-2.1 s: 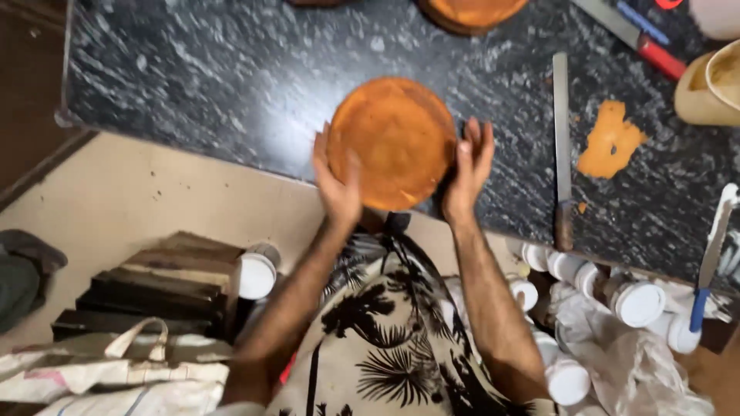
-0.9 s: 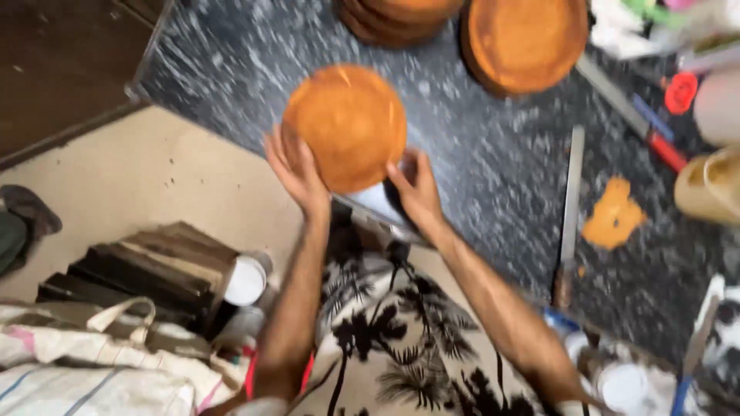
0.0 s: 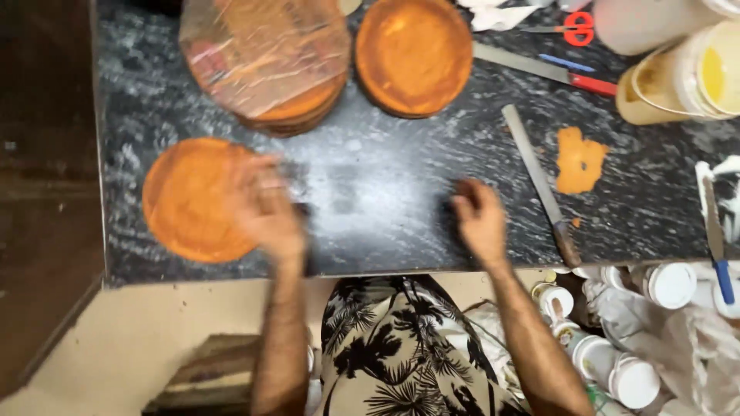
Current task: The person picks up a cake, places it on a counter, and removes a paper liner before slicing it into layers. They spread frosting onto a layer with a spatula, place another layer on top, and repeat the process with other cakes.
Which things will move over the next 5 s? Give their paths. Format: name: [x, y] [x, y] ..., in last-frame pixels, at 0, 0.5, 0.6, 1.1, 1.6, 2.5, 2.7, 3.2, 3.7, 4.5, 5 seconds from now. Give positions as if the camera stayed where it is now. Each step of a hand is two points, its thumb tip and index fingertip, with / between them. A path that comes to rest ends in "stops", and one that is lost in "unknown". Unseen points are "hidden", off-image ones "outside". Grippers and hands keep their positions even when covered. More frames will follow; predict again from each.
round sponge cake with dark brown rim: [413, 54] [411, 54] [414, 67] [488, 192] [483, 192] [492, 210] [517, 192] [490, 190] [487, 191] [484, 189] [472, 186]
long serrated knife with wooden handle: [541, 187] [517, 208] [502, 221] [524, 241] [512, 242] [515, 248] [530, 238] [521, 206] [522, 201] [511, 221] [502, 238]
left hand: [271, 183]/[269, 170] [440, 24]/outside [440, 38]/[396, 1] [526, 190]/[515, 154] [525, 189]/[514, 161] [486, 188]/[473, 167] [508, 203]/[507, 160] [487, 184]/[480, 154] [490, 178]/[482, 158] [474, 178]/[470, 164] [430, 179]/[423, 166]
right hand: [458, 201]/[464, 187] [537, 269]/[546, 250] [520, 276]/[524, 264] [517, 264]/[528, 256] [511, 312]/[523, 302] [503, 300]/[512, 295] [523, 296]/[530, 292] [531, 250]/[514, 263] [528, 239]/[515, 253] [518, 251]/[508, 267] [512, 276]/[503, 291]

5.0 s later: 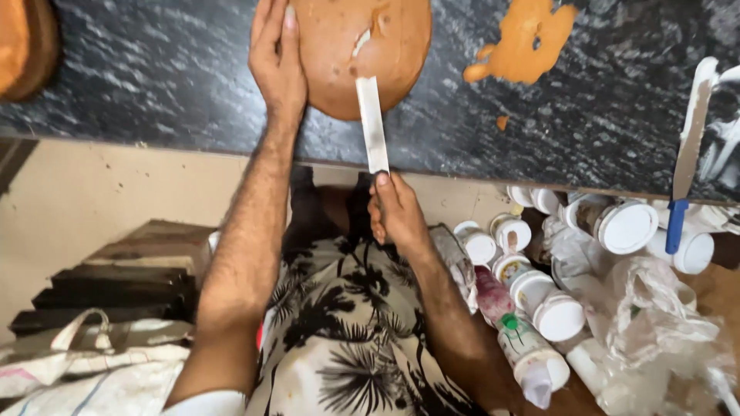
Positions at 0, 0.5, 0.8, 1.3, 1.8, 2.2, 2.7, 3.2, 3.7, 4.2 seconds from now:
round sponge cake with dark brown rim: [358, 44] [356, 42] [407, 30] [335, 42] [336, 49] [338, 77] [339, 82] [330, 78] [334, 74] [345, 72]
long serrated knife with wooden handle: [371, 118] [358, 124] [490, 97] [473, 108] [480, 116] [418, 118] [410, 149] [430, 135] [437, 108] [470, 93]
thin slice of cake crust: hidden hidden [537, 37] [558, 72] stops
left hand: [288, 18]/outside [293, 5]/outside [400, 22]/outside [388, 153]/[395, 75] [393, 27]/outside [392, 78]/[362, 26] [401, 89]/[379, 34] [396, 85]/[370, 32] [392, 81]/[372, 15] [400, 56]/outside
right hand: [381, 174]/[371, 192] [373, 166]/[361, 190] [482, 158]/[451, 169] [446, 189]/[447, 183] [457, 205]/[465, 191] [400, 163]/[420, 153] [389, 210]/[403, 206] [406, 175]/[426, 166] [368, 193]/[370, 191] [439, 157]/[461, 134]

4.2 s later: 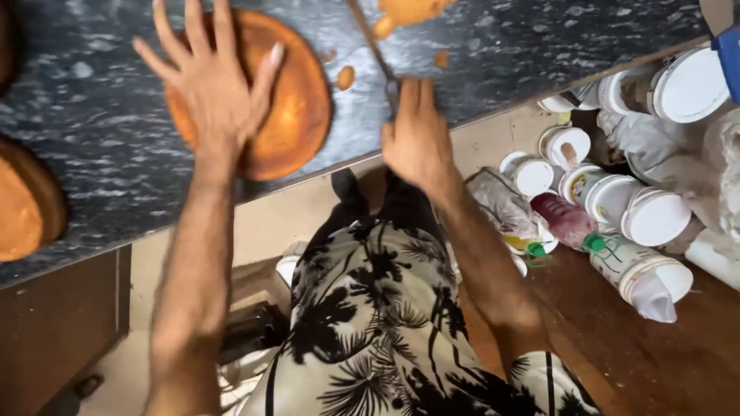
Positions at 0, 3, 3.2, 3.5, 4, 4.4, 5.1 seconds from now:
round sponge cake with dark brown rim: [247, 95] hidden [257, 115] [265, 106] [257, 105] [255, 94] [289, 68]
long serrated knife with wooden handle: [375, 49] [282, 191] [286, 184] [277, 180] [258, 199] [274, 224] [456, 7]
right hand: [388, 124]/[399, 89] [296, 204]/[292, 220] [295, 195]/[294, 212] [286, 193]/[286, 209] [285, 223]/[287, 238] [327, 263]/[332, 269] [463, 100]/[483, 69]

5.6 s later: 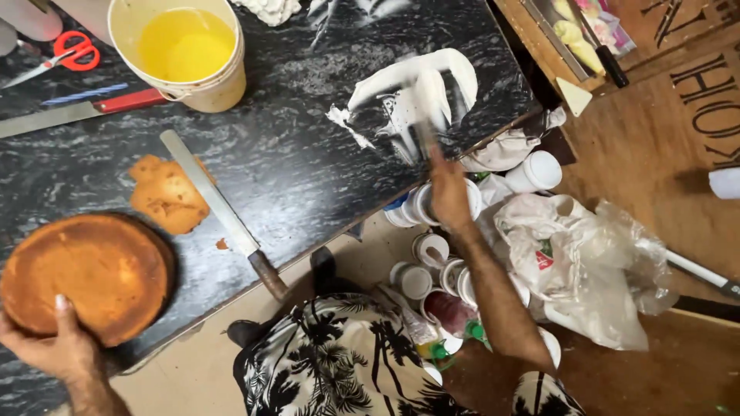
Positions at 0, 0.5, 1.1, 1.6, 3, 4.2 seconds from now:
round sponge cake with dark brown rim: [87, 280] [79, 280] outside outside outside outside
blue-handled frosting spatula: [429, 139] [400, 170] [126, 304] [153, 251] [164, 254] [210, 333]
left hand: [68, 306]/[13, 308] [39, 312]/[3, 293] outside outside outside outside
right hand: [435, 173]/[437, 148] [411, 195]/[404, 178] [167, 327]/[143, 309] [172, 279]/[162, 255] [206, 292]/[190, 272] [236, 344]/[219, 336]

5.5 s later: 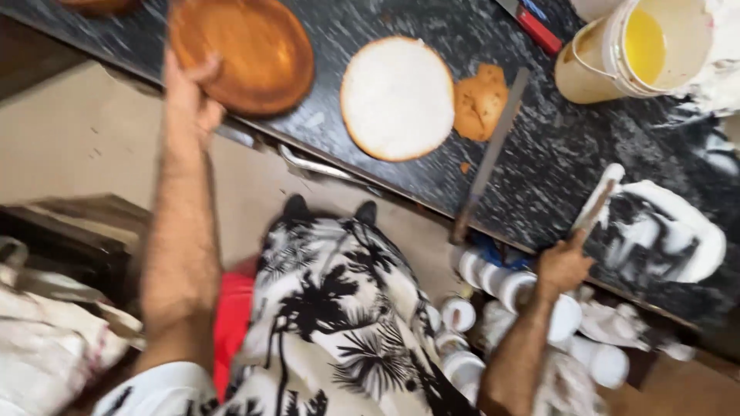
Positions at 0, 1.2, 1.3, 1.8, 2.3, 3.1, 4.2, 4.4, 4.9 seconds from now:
round sponge cake with dark brown rim: [240, 52] [401, 82] [403, 83] [403, 86] [409, 86] [408, 92] [372, 56] [365, 62] [372, 45]
left hand: [219, 60]/[191, 24] [359, 86]/[341, 58] [360, 83]/[336, 50] [370, 69]/[344, 39] [452, 66]/[446, 28] [450, 114]/[433, 84] [332, 53]/[293, 37] [331, 62]/[296, 44] [419, 97]/[430, 54]
right hand: [560, 242]/[581, 232] [439, 88]/[463, 77] [443, 92]/[466, 79] [411, 51]/[394, 34] [511, 201]/[533, 170] [507, 213]/[527, 186] [411, 81]/[441, 57] [411, 72]/[444, 47] [454, 75]/[470, 59]

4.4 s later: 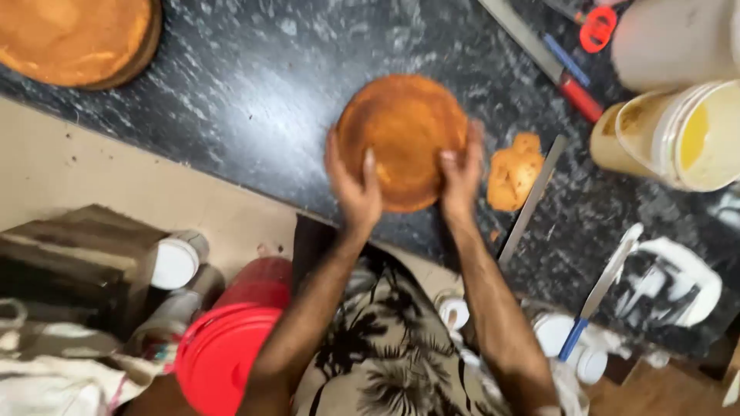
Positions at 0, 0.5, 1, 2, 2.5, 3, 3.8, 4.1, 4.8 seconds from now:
round sponge cake with dark brown rim: [401, 142] [412, 132] [394, 143] [368, 126] [343, 126] [349, 127] [332, 133] stops
left hand: [368, 150]/[328, 127] [457, 183]/[470, 138] [440, 171]/[438, 137] [334, 128]/[292, 97] [308, 104]/[276, 70] [366, 133]/[345, 75] [380, 145]/[347, 98] unknown
right hand: [447, 150]/[482, 121] [492, 156]/[506, 132] [448, 145]/[446, 145] [418, 126]/[444, 97] [406, 131]/[433, 100] [466, 159]/[487, 137] [467, 156]/[487, 141] [460, 155]/[475, 140] [369, 124]/[374, 113]

